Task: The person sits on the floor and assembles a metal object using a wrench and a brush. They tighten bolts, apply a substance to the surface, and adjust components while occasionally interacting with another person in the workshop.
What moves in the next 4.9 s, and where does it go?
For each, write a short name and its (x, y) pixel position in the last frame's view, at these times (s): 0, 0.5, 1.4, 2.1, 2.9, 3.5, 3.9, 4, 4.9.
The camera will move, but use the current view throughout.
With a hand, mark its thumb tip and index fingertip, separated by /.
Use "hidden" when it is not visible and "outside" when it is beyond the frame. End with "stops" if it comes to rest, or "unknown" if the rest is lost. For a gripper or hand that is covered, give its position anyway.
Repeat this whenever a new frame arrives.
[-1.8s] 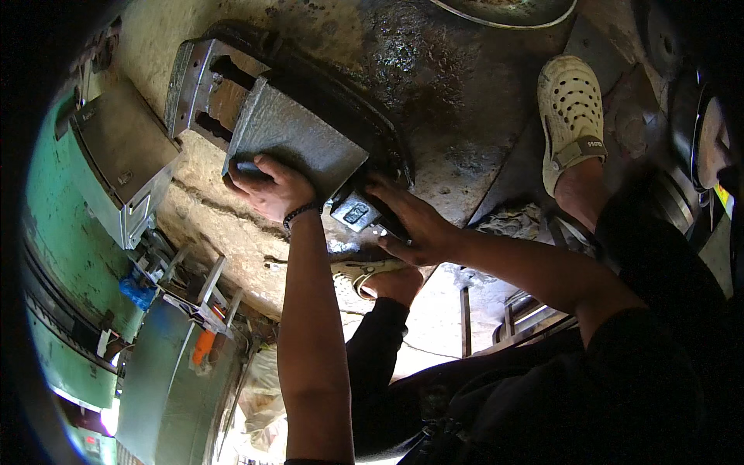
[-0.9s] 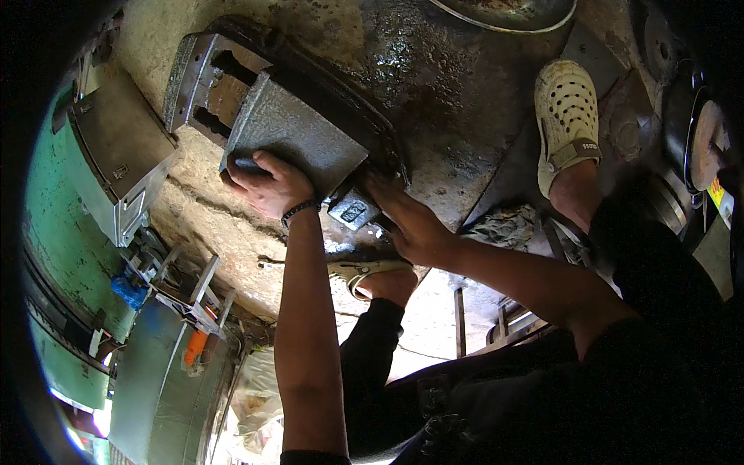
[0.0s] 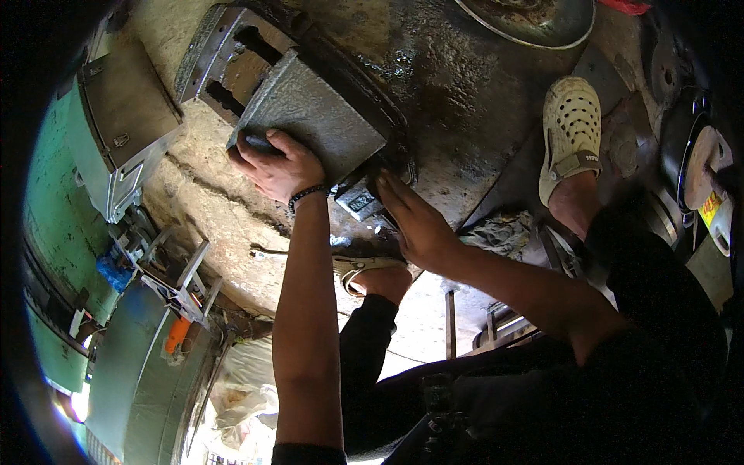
dark flat sharpening stone: (381, 189) (383, 188) (385, 184) (392, 177) (393, 170) (389, 178) stops
right hand: (402, 226)/(380, 177) (404, 227)/(377, 186) (408, 229)/(380, 185) (424, 217)/(390, 174) (417, 208)/(385, 166) (414, 216)/(385, 171) (417, 222)/(389, 178) (414, 219)/(387, 175) (411, 216)/(384, 171)

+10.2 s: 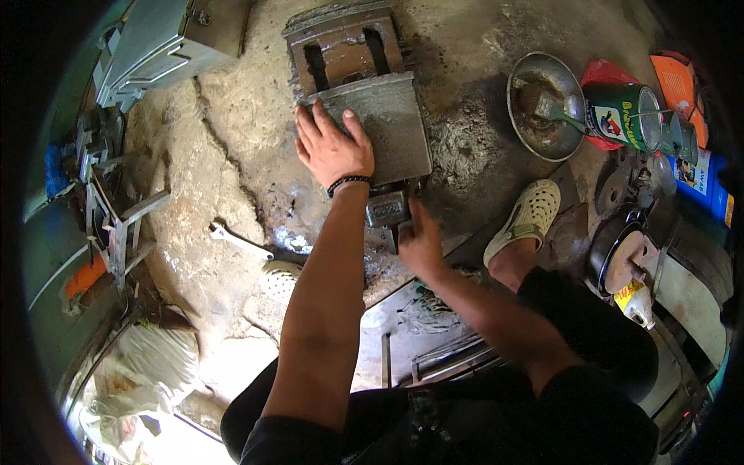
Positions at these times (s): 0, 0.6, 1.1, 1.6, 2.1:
dark flat sharpening stone: (413, 202) (411, 211) (616, 120) (576, 134) (574, 141)
left hand: (347, 111)/(313, 100) (343, 112)/(309, 100) (340, 106)/(305, 96) (443, 310)/(455, 290) (432, 302)/(440, 290)
right hand: (409, 232)/(409, 195) (414, 248)/(409, 204) (608, 138)/(598, 101) (580, 163)/(578, 134) (576, 162)/(576, 132)

